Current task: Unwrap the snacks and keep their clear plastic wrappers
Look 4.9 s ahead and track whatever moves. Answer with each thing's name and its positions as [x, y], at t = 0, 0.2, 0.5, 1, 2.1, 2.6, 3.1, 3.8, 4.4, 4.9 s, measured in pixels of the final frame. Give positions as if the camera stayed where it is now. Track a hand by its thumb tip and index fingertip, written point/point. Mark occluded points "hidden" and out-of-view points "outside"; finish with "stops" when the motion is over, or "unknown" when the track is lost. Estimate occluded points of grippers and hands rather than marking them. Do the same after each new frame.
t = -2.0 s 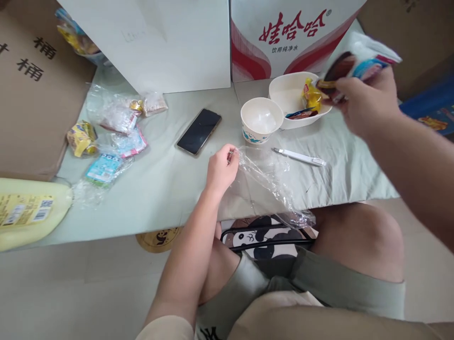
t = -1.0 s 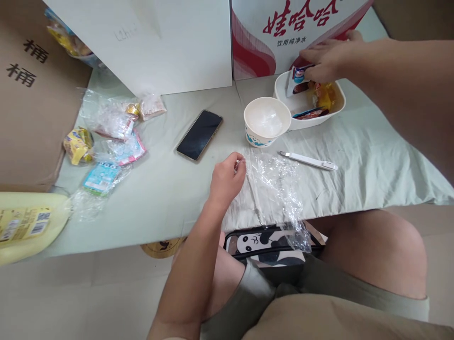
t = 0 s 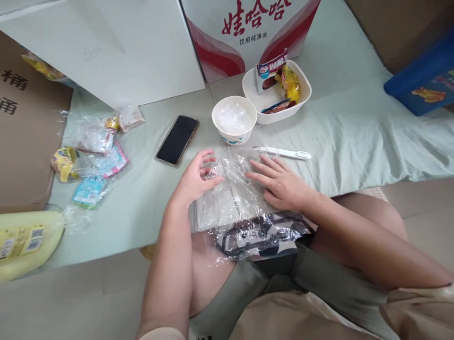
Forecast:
clear plastic wrapper: [241, 206] [241, 203] [236, 196] [241, 195] [243, 188] [239, 193] [238, 181] [234, 174] [241, 168] [280, 218]
left hand: [222, 177]/[214, 156] [202, 159]/[201, 159] [196, 170]/[199, 157] [228, 185]/[225, 174] [211, 180]/[216, 179] [201, 177]/[195, 173] [194, 159]/[192, 167] [191, 156]/[191, 165] [207, 173]/[199, 163] [230, 191]/[230, 180]
right hand: [266, 189]/[244, 174] [260, 196]/[245, 175] [254, 209]/[240, 180] [253, 206]/[240, 179] [272, 170]/[270, 173] [278, 166]/[279, 167] [277, 160]/[275, 144] [275, 159]/[274, 142] [284, 152]/[286, 134] [275, 177]/[263, 168]

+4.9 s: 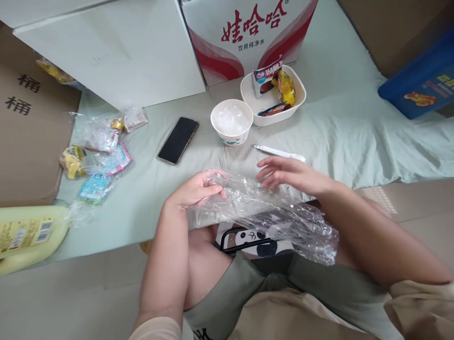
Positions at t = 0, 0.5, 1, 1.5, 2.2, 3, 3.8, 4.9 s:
clear plastic wrapper: [273, 215] [246, 206] [236, 181] [247, 198] [246, 179] [242, 178] [241, 175] [250, 166]
left hand: [226, 189]/[227, 179] [171, 151]/[204, 151] [236, 176]/[237, 170] [226, 175]/[224, 173] [233, 174]/[230, 154] [232, 166]/[234, 169] [229, 177]/[223, 166] [228, 160]/[228, 157]
right hand: [268, 175]/[258, 168] [250, 199]/[256, 195] [253, 176]/[255, 170] [264, 171]/[265, 172] [259, 171]/[266, 137] [254, 172]/[256, 173] [254, 181]/[258, 160] [252, 170]/[266, 170]

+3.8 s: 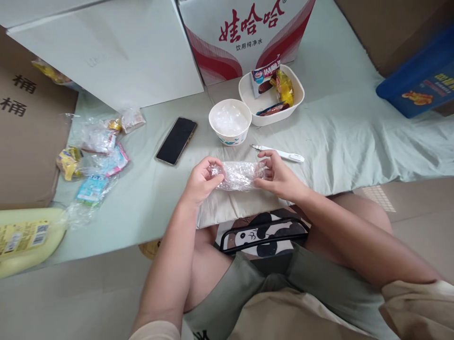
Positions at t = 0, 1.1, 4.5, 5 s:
clear plastic wrapper: [240, 176] [248, 166] hidden hidden
blue snack packet: [92, 189] [92, 189] [125, 232] [143, 224]
green-edged snack packet: hidden hidden [136, 237] [157, 226]
clear plastic wrapper: [87, 200] [87, 200] [124, 223] [140, 214]
left hand: [228, 178]/[222, 166] [227, 160]/[227, 158] unknown
right hand: [253, 182]/[256, 161] [250, 171]/[264, 170] [154, 248]/[134, 242] [160, 231]/[156, 222]

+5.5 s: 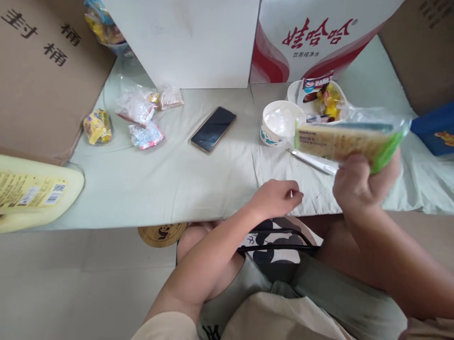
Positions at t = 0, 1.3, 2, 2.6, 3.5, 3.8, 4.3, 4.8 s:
blue snack packet: [355, 127] [289, 163] [301, 185] [287, 157] [274, 153] [276, 153] [283, 156] [250, 138]
green-edged snack packet: [348, 144] [285, 160] [297, 192] [285, 159] [274, 153] [273, 151] [279, 153] [248, 137]
clear plastic wrapper: [351, 135] [290, 155] [304, 184] [287, 157] [277, 154] [278, 153] [284, 155] [251, 138]
white utility knife: [314, 161] [314, 161] [314, 161] [314, 161] [314, 156] [303, 161] [292, 164] [306, 163]
left hand: [302, 194]/[297, 200] [295, 170]/[282, 155] [305, 188]/[299, 173] [289, 154]/[287, 149] [288, 161]/[272, 138] [288, 163]/[267, 147] [290, 164]/[271, 148] [258, 145]/[238, 131]
right hand: [335, 153]/[318, 138] [315, 168]/[316, 149] [310, 171]/[296, 162] [295, 175]/[281, 166] [318, 164]/[316, 163] [311, 175]/[298, 180] [297, 179]/[287, 181] [311, 170]/[302, 169]

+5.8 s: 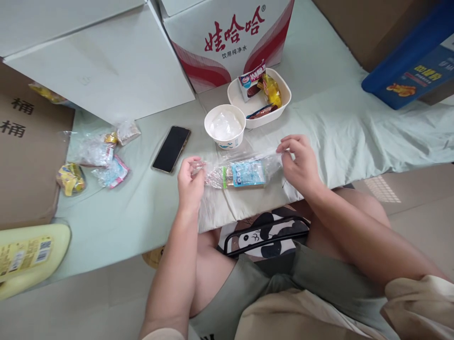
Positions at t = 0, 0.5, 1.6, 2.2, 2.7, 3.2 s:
blue snack packet: [248, 174] [247, 174] [248, 174] [249, 166] [289, 136] [302, 46]
green-edged snack packet: [240, 176] [240, 174] [240, 183] [237, 175] [253, 148] [274, 77]
clear plastic wrapper: [240, 174] [231, 178] [233, 198] [236, 190] [241, 191] [245, 191]
left hand: [206, 168]/[201, 159] [193, 183]/[199, 186] [223, 186]/[205, 172] [207, 184]/[199, 165] [205, 180]/[195, 166] [206, 182]/[203, 168]
right hand: [283, 154]/[272, 155] [275, 184]/[269, 190] [250, 190]/[241, 170] [252, 175]/[246, 164] [272, 142]/[273, 144] [288, 63]/[301, 54]

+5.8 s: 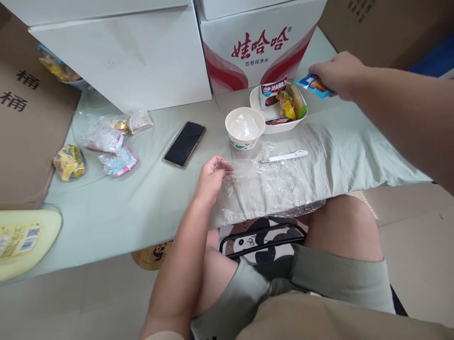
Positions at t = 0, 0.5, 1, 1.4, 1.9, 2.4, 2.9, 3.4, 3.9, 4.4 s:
blue snack packet: hidden hidden hidden [265, 102] [285, 107] [284, 110] [285, 108] stops
clear plastic wrapper: [266, 184] [263, 181] [258, 187] [260, 186] [260, 183] [259, 184] [259, 184] [257, 186] [250, 190] [252, 193]
left hand: [224, 176]/[225, 165] [224, 176]/[225, 166] [225, 175]/[224, 167] [226, 175]/[225, 167] [228, 174]/[226, 165] [227, 174]/[225, 166] [226, 175]/[225, 166] [225, 176]/[224, 166] [226, 164]/[218, 162] [212, 156]/[205, 156]

